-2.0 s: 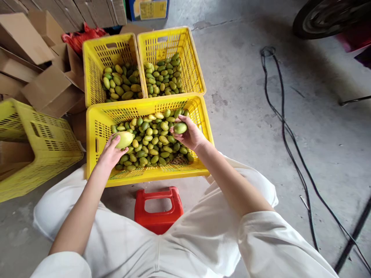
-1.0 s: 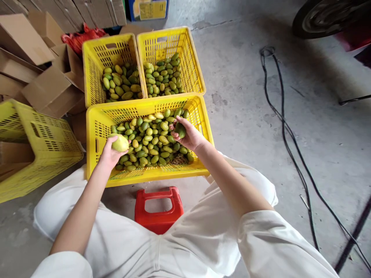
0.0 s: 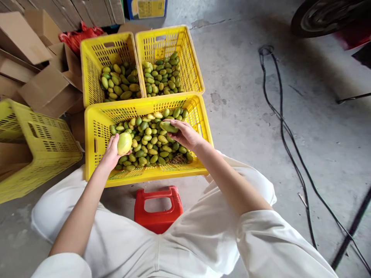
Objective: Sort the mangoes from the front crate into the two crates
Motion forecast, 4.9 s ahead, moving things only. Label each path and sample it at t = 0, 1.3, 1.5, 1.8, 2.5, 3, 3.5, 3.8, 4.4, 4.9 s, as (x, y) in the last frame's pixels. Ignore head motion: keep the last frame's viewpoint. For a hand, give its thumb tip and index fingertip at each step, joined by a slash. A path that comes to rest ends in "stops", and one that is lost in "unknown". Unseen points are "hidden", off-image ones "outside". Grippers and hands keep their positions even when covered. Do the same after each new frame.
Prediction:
large yellow-green mango: (124, 144) (120, 141) (117, 140) (116, 139) (114, 142) (109, 135) (102, 138) (100, 139) (103, 133) (104, 137)
small dark green mango: (169, 127) (172, 123) (177, 126) (177, 127) (180, 127) (176, 127) (187, 122) (184, 119) (192, 118) (199, 119)
left hand: (120, 131)/(122, 137) (115, 131)/(117, 131) (109, 130)/(111, 133) (112, 131)/(110, 134) (111, 131)/(114, 132) (97, 126)/(105, 130) (91, 127)/(101, 130) (91, 127)/(101, 130) (91, 124)/(100, 128) (90, 128)/(101, 129)
right hand: (165, 121)/(169, 122) (172, 113)/(170, 115) (173, 112)/(172, 119) (173, 115)/(170, 119) (174, 118)/(178, 118) (173, 119)/(173, 114) (186, 104)/(181, 116) (182, 106)/(180, 113) (190, 104)/(187, 113) (201, 102)/(196, 113)

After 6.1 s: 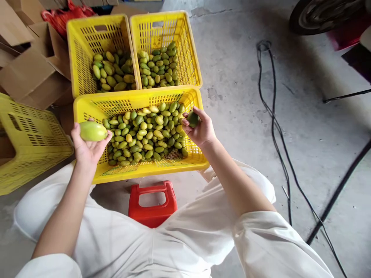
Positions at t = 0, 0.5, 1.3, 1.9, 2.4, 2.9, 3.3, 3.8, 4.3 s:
large yellow-green mango: (93, 131) (90, 132) (75, 124) (78, 133) (78, 128) (79, 128) (77, 136) (86, 134) (88, 128)
small dark green mango: (194, 120) (179, 111) (181, 110) (190, 113) (184, 116) (186, 110) (187, 115) (179, 112) (182, 107)
left hand: (78, 118)/(85, 123) (74, 113)/(87, 122) (60, 114)/(70, 120) (61, 118)/(73, 124) (63, 114)/(73, 120) (56, 110)/(73, 121) (59, 121)/(70, 125) (75, 121)/(87, 122) (75, 119)/(87, 118)
right hand: (193, 100)/(192, 111) (178, 104)/(180, 105) (183, 103)/(179, 102) (192, 94)/(180, 104) (186, 100)/(177, 107) (194, 95)/(184, 106) (189, 96)/(180, 107) (178, 107)/(177, 103) (182, 104)/(180, 101)

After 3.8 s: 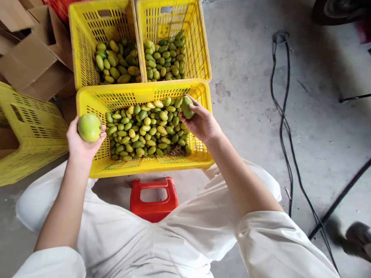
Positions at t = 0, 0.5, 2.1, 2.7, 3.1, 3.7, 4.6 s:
large yellow-green mango: (89, 127) (90, 121) (96, 120) (97, 126) (107, 131) (103, 132) hidden
small dark green mango: (187, 107) (190, 102) (200, 106) (181, 130) (179, 106) hidden hidden
left hand: (77, 113)/(90, 115) (77, 111)/(90, 111) (86, 107)/(98, 113) (90, 118)/(98, 116) (105, 122)/(106, 121) (100, 123)/(104, 123) (112, 110)/(114, 110)
right hand: (187, 101)/(185, 98) (191, 99)/(188, 95) (206, 88)/(196, 106) (179, 123)/(181, 122) (175, 95)/(182, 98) (165, 154)/(164, 155) (169, 155)/(168, 157)

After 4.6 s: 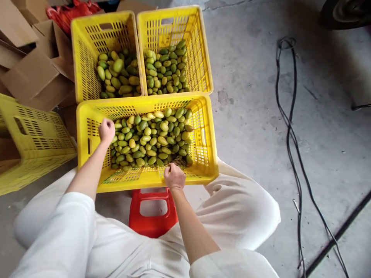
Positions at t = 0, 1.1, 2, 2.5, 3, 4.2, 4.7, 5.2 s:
plump light green mango: hidden hidden hidden (123, 155) (128, 158) (123, 175) (132, 169) (139, 172)
slim pale yellow-green mango: hidden hidden hidden hidden (173, 153) (166, 164) (176, 165) (177, 161)
left hand: (112, 123)/(114, 123) (123, 142)/(122, 133) (125, 151)/(122, 145) (129, 155)/(125, 152) (133, 156)/(129, 153) (117, 161)/(126, 166) (123, 159)/(128, 162) (137, 163)/(138, 162)
right hand: (169, 167)/(168, 169) (168, 169)/(167, 172) (188, 151)/(187, 149) unknown

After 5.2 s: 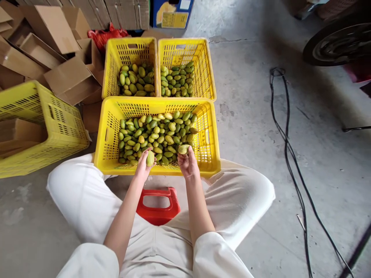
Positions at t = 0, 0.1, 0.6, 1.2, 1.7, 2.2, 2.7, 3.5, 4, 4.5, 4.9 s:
plump light green mango: (150, 158) (150, 158) (140, 154) (139, 154) (141, 153) (141, 155) (138, 156) (145, 153) (145, 156) (145, 157) (148, 155)
slim pale yellow-green mango: (185, 152) (185, 152) (185, 157) (181, 156) (181, 153) (180, 156) (183, 153) (178, 151) (181, 153) (178, 154) (177, 150)
left hand: (149, 149)/(149, 150) (150, 149)/(149, 151) (135, 149)/(137, 149) (135, 147)/(139, 149) (136, 146)/(137, 147) (137, 150)/(141, 146) (131, 147)/(138, 151) (149, 152)/(142, 152) (152, 155)/(144, 153) (151, 155)/(143, 152) (154, 155)/(145, 151)

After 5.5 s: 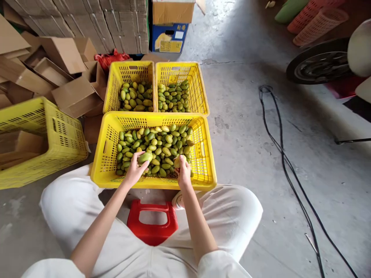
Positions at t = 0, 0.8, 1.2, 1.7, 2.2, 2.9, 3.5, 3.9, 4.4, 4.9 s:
plump light green mango: (145, 158) (135, 151) (139, 146) (139, 147) (143, 149) (136, 156) (140, 152) (142, 151) (134, 151) (143, 152)
slim pale yellow-green mango: (178, 162) (174, 146) (172, 151) (166, 153) (163, 151) (162, 151) (162, 148) (170, 152) (164, 149) (166, 153)
left hand: (149, 161)/(144, 155) (134, 141)/(134, 145) (137, 140)/(137, 140) (134, 145)/(142, 137) (140, 146)/(144, 141) (136, 143)/(138, 150) (138, 144)/(142, 145) (139, 145)/(141, 146) (131, 140)/(137, 144) (140, 147)/(145, 145)
right hand: (179, 155)/(176, 161) (172, 146)/(176, 143) (175, 144)/(170, 150) (168, 147)/(167, 147) (163, 150)/(162, 144) (162, 149)/(161, 145) (163, 149)/(162, 143) (165, 147)/(165, 146) (163, 148)/(166, 145) (166, 143)/(160, 150)

